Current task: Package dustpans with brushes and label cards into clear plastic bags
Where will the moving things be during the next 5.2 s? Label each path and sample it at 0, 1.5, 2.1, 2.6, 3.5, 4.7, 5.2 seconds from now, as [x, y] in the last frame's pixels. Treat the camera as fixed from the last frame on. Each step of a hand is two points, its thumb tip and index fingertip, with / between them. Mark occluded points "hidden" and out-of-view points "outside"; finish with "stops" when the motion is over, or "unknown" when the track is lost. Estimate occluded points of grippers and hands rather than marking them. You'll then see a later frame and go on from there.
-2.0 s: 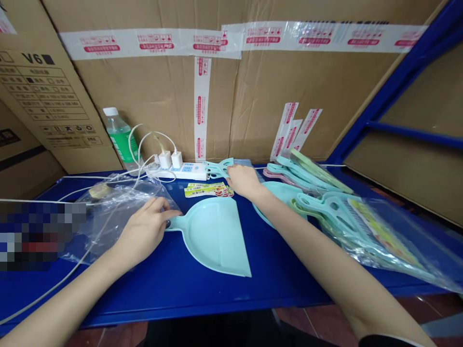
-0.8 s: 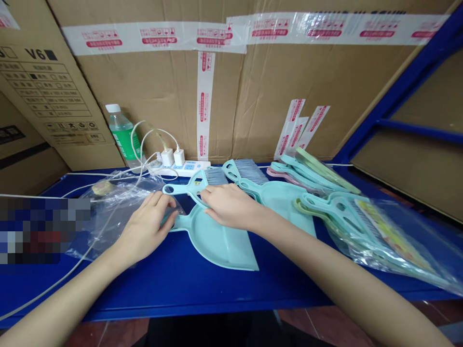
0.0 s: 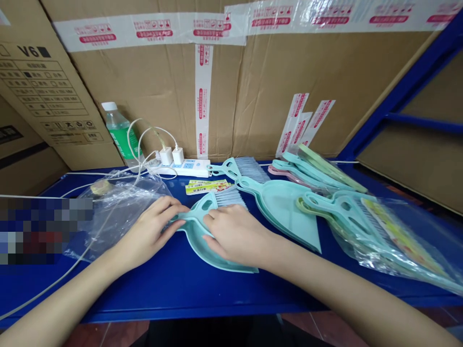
mint hand brush with grey bristles: [213, 202] [211, 231] stops
left hand: [182, 218]/[190, 215] [176, 221]/[186, 219] [179, 226]/[187, 220] [178, 226]/[187, 221] [177, 227]/[187, 222] [177, 227]/[188, 222] [175, 221]/[182, 222]
right hand: [203, 236]/[208, 229] [217, 239]/[208, 210] [220, 232]/[212, 227] [222, 238]/[222, 240] [217, 237]/[224, 242] [221, 231]/[229, 243] [225, 227]/[229, 241]

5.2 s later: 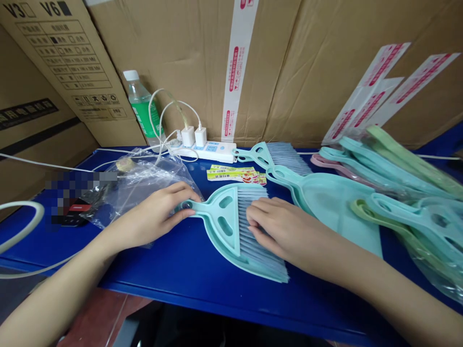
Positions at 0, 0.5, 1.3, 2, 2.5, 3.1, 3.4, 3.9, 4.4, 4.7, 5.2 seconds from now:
right hand: [252, 221]/[258, 238] [263, 225]/[267, 240] [273, 223]/[280, 240] [280, 219]/[285, 235] [259, 212]/[271, 216] [251, 221]/[267, 226] [264, 225]/[267, 230] [251, 224]/[266, 227] [263, 228]/[264, 228] [276, 220]/[264, 227] [240, 223]/[226, 201]

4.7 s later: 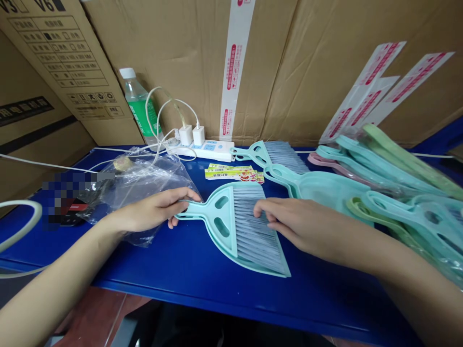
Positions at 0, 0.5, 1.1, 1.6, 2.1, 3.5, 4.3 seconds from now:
right hand: [272, 218]/[261, 225] [237, 222]/[223, 200] [238, 230]/[223, 198] [248, 233]/[228, 195] [259, 229]/[236, 190] [258, 225]/[239, 191] [232, 234]/[223, 195]

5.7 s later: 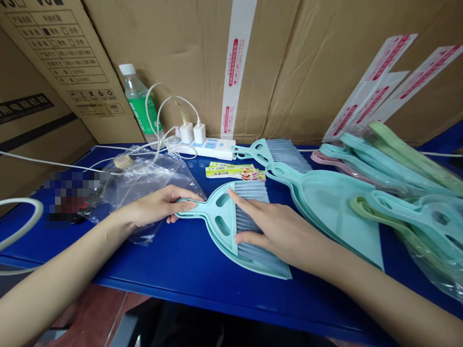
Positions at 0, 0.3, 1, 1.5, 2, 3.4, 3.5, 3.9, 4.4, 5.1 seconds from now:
left hand: [203, 210]/[207, 209] [202, 211]/[205, 210] [196, 210]/[206, 206] [192, 211]/[206, 206] [188, 211]/[204, 205] [187, 210]/[204, 210] [186, 210]/[203, 211] [187, 210]/[200, 213] [186, 210]/[200, 212] [186, 205]/[198, 210]
right hand: [234, 233]/[224, 191] [232, 235]/[223, 195] [239, 236]/[229, 195] [235, 237]/[226, 196] [237, 236]/[228, 196] [242, 226]/[237, 198] [241, 224]/[239, 203] [245, 227]/[250, 232] [254, 217]/[261, 234] [265, 217]/[267, 231]

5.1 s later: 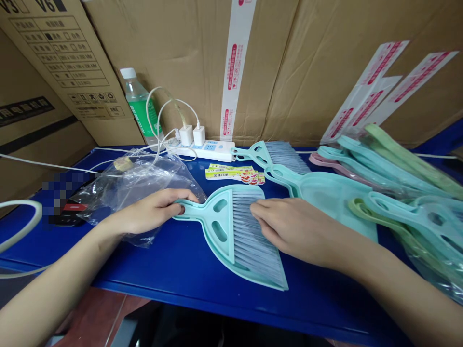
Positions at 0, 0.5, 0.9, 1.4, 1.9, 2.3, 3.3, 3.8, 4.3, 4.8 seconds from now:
mint green dustpan: [237, 236] [236, 234] [233, 233] [233, 236] [228, 236] stops
mint hand brush with grey bristles: [233, 227] [231, 225] [228, 224] [229, 226] [221, 226] stops
yellow-green mushroom label card: [236, 173] [236, 173] [236, 173] [236, 173] [236, 173] [234, 173] [237, 172] [235, 170] [232, 171] [238, 158]
left hand: [186, 207]/[198, 212] [185, 205]/[197, 208] [183, 204]/[196, 205] [182, 207]/[189, 213] [177, 204]/[184, 211] stops
right hand: [265, 219]/[267, 233] [267, 219]/[267, 231] [271, 213]/[271, 224] [262, 192]/[251, 195] [262, 196]/[241, 185] [250, 176]/[236, 171] [237, 180]/[239, 170] [242, 171]/[234, 170] [240, 167]/[235, 168] [243, 165]/[228, 136]

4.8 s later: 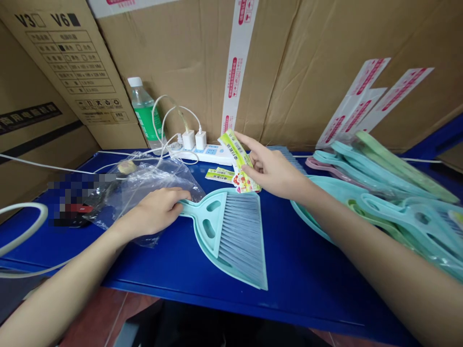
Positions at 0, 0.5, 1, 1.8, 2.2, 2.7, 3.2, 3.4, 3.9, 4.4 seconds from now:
yellow-green mushroom label card: [240, 162] [251, 212] [241, 220] [248, 230] [246, 232] [241, 232] [246, 232] stops
right hand: [244, 168]/[230, 141] [252, 204]/[247, 207] [257, 222]/[241, 217] [252, 226]/[232, 230] [251, 231]/[231, 231] [253, 235]/[232, 227] [253, 234]/[234, 231] [252, 233]/[235, 229] [228, 246]/[229, 202] [227, 252]/[229, 204]

